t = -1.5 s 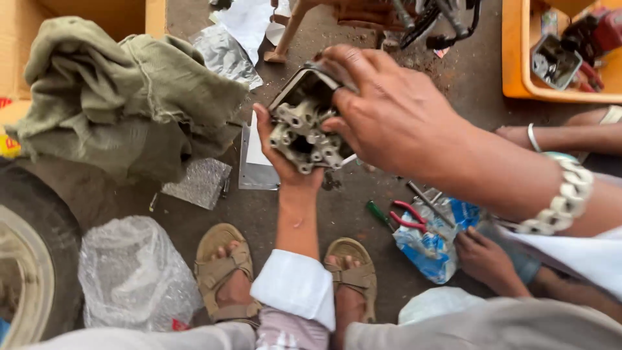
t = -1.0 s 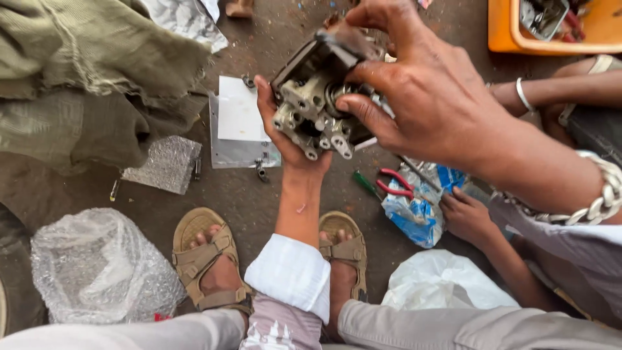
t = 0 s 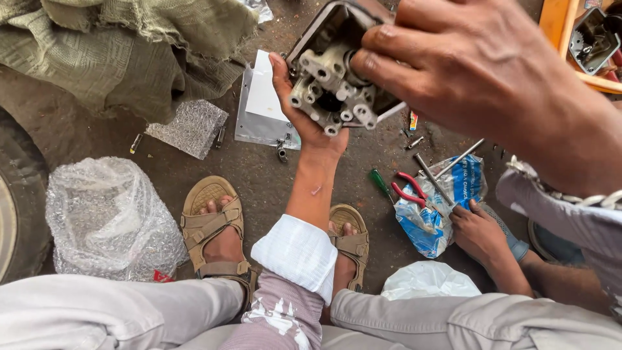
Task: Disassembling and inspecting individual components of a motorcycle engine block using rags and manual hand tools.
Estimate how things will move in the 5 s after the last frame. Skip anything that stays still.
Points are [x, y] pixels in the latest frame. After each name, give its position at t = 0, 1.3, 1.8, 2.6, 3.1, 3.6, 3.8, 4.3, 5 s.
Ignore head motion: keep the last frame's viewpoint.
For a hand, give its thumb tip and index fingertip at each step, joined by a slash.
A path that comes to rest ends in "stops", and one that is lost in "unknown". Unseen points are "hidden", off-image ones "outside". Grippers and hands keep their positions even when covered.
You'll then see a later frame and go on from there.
metal engine cylinder head: [342, 70] [336, 80] [335, 82] [332, 79] [327, 77] [335, 80] [336, 82] [331, 81] [337, 84]
steel camshaft with bearing: [358, 66] [355, 75] [357, 73] [353, 64] [342, 63] [346, 75] [350, 75] [345, 73] [357, 80]
left hand: [269, 63]/[311, 40] [269, 67]/[318, 46] [267, 70]/[308, 43] [262, 73]/[291, 39] [259, 73]/[292, 43] [268, 66]/[289, 41] [276, 67]/[304, 48] [266, 65]/[300, 44] [277, 63]/[317, 48]
right hand: [396, 76]/[364, 56] [378, 74]/[403, 64] [377, 82]/[372, 56] [379, 67]/[350, 42] [378, 60]/[341, 30] [365, 69]/[378, 53] [368, 76]/[380, 59] [371, 74]/[367, 62] [374, 85]/[381, 64]

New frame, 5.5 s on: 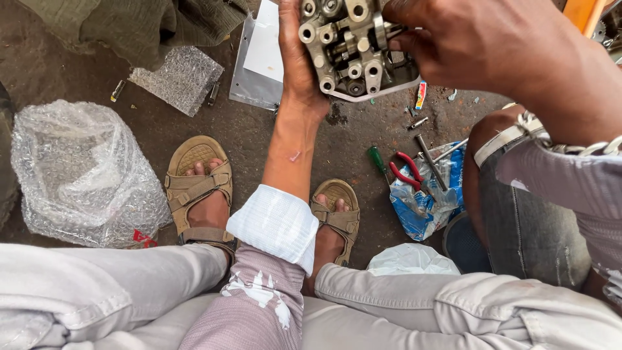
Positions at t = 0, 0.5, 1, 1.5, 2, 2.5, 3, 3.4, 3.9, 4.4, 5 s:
metal engine cylinder head: [354, 41] [345, 41] [341, 51] [347, 55] [352, 58] [349, 62] [352, 62] [356, 67] [359, 64] stops
steel camshaft with bearing: [381, 34] [372, 39] [367, 49] [376, 55] [376, 59] [369, 65] [376, 64] stops
left hand: [285, 2]/outside [281, 6]/[318, 0] [282, 16]/[316, 4] [285, 23]/[323, 7] [293, 26]/[334, 7] [293, 30]/[340, 16] [297, 31]/[342, 13] [302, 33]/[344, 17] stops
right hand: [403, 41]/[393, 14] [413, 45]/[401, 20] [412, 62]/[414, 49] [441, 75]/[446, 66] [450, 70]/[453, 64] [470, 88]/[459, 63] [439, 75]/[449, 69] [438, 77]/[461, 75] [409, 76]/[445, 68] [406, 81]/[445, 63] [395, 86]/[420, 61]

